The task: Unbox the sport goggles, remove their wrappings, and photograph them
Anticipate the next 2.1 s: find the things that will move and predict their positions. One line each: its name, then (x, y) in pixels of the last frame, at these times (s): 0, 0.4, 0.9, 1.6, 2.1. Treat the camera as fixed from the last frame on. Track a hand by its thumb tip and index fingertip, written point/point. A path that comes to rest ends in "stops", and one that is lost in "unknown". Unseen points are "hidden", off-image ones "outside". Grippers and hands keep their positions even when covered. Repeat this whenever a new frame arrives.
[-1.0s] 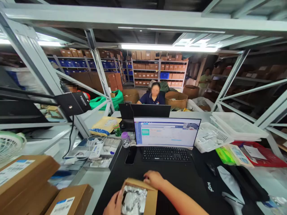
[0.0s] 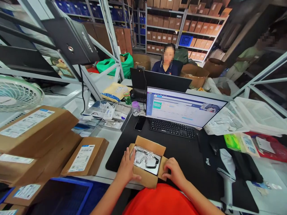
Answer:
brown cardboard shipping box: (147, 162) (147, 158) (144, 161) (146, 157) (155, 156)
printed goggles box sleeve: (148, 161) (147, 161) (142, 160) (154, 153) hidden
crumpled clear plastic wrap: (144, 158) (144, 158) (141, 157) (154, 150) hidden
left hand: (140, 180)/(133, 150) (141, 166)/(134, 153) (137, 174)/(134, 156) (134, 168)/(125, 152) (148, 156)/(144, 138)
right hand: (162, 172)/(166, 172) (156, 176)/(163, 170) (145, 185)/(145, 153) (154, 174)/(161, 145) (162, 171)/(156, 154)

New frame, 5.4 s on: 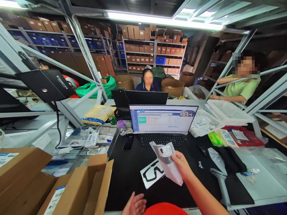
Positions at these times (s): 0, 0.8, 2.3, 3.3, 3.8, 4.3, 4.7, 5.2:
printed goggles box sleeve: (152, 173) hidden (159, 172) (150, 172) (160, 174) (154, 176) (154, 182) (159, 177)
frosted plastic zip bag: (168, 161) (148, 169) (123, 178) stops
crumpled clear plastic wrap: hidden hidden (156, 164) (174, 161) (174, 172) (152, 186) (81, 190) (90, 195)
left hand: (135, 191)/(142, 193) (129, 159)/(129, 156) (150, 183)/(150, 165) (141, 174)/(153, 179) (162, 180)/(166, 183) (159, 204)/(150, 171) (83, 198)/(87, 188) (93, 189)/(86, 188)
right hand: (171, 155)/(167, 156) (172, 165)/(169, 165) (159, 161)/(158, 160) (178, 166)/(174, 166) (175, 168)/(174, 172) (153, 185)/(153, 184) (159, 179)/(156, 174) (168, 197)/(166, 169)

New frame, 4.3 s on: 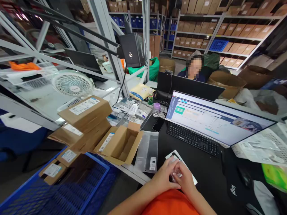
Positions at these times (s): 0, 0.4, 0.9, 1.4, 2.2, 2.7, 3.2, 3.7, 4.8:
printed goggles box sleeve: (180, 165) (179, 171) (179, 167) (182, 176) (180, 173) (182, 171) (180, 169) (164, 158) (171, 149)
crumpled clear plastic wrap: (174, 171) (125, 141) (127, 147) stops
silver inner box tray: hidden hidden hidden hidden (193, 176) (198, 177) (207, 178) (200, 172) (199, 173)
left hand: (180, 191)/(177, 159) (127, 147)/(129, 142) (131, 144)/(126, 141) (169, 177)/(179, 158) (170, 172)/(176, 160) (173, 174)/(178, 160) (171, 171)/(178, 157) (157, 165)/(157, 144) (170, 156)/(174, 137)
right hand: (176, 172)/(176, 170) (185, 171)/(182, 165) (184, 189)/(190, 166) (198, 197)/(190, 169) (198, 176)/(199, 181) (203, 176)/(204, 180) (219, 182)/(219, 186) (222, 182)/(221, 175) (216, 190)/(211, 171)

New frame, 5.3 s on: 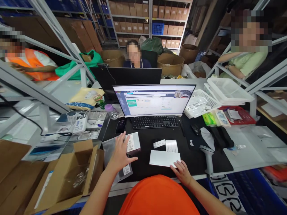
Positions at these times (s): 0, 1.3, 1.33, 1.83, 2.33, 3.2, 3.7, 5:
silver inner box tray: (165, 159) (161, 170) (161, 170) (157, 167) (157, 168) (157, 168) (157, 168) (158, 134)
folded paper leaflet: (171, 146) (177, 155) (176, 157) (159, 168) (159, 166) (156, 169) hidden hidden
small white label card: (159, 143) (159, 143) (159, 143) (159, 143) (159, 143) (155, 157) (156, 168) hidden
black zippered goggles case: (161, 146) (161, 146) (161, 146) (161, 146) (161, 146) (161, 146) (161, 146) (171, 140)
left hand: (136, 156)/(131, 137) (148, 176)/(150, 178) (148, 176)/(150, 178) (146, 174)/(149, 177) (146, 174)/(148, 177) (147, 174)/(148, 178) (148, 175)/(147, 179) (171, 154)/(166, 146)
right hand: (178, 169)/(170, 166) (181, 156)/(179, 157) (180, 157)/(178, 158) (168, 171)/(161, 167) (171, 172)/(163, 168) (163, 158)/(159, 157) (163, 165)/(159, 166) (174, 147)/(178, 140)

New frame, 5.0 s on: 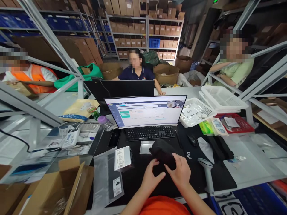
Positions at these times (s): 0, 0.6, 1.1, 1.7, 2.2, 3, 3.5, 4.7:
black zippered goggles case: (164, 154) (154, 155) (156, 163) (153, 175) (155, 176) (149, 177) (147, 175) hidden
white protective goggles sleeve: hidden hidden hidden hidden (159, 168) (167, 162) (169, 166) (170, 165)
left hand: (164, 171)/(159, 161) (146, 147)/(153, 147) (158, 163)/(151, 151) (160, 182)/(154, 158) (152, 189)/(158, 171) (148, 186)/(150, 179) (148, 188)/(148, 176) unknown
right hand: (168, 162)/(171, 154) (169, 172)/(165, 165) (172, 175)/(175, 192) (162, 161)/(159, 163) (163, 180)/(165, 162) (174, 161)/(171, 164) (174, 160)/(173, 163) (180, 152)/(179, 151)

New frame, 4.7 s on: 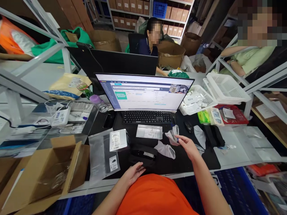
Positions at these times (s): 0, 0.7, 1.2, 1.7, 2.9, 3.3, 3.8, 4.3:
white protective goggles sleeve: (165, 150) (165, 150) (165, 149) (169, 148) (146, 144) stops
clear sport goggles: hidden hidden hidden (175, 148) (172, 149) (155, 150) (155, 150) (154, 157)
grey cloth pouch: (173, 136) (174, 126) (173, 129) stops
right hand: (177, 139)/(176, 138) (182, 130)/(182, 127) (174, 156)/(175, 155) (177, 152)/(178, 150) (185, 151)/(187, 147) (169, 149)/(168, 144) (170, 150)/(169, 139) (170, 156)/(168, 141)

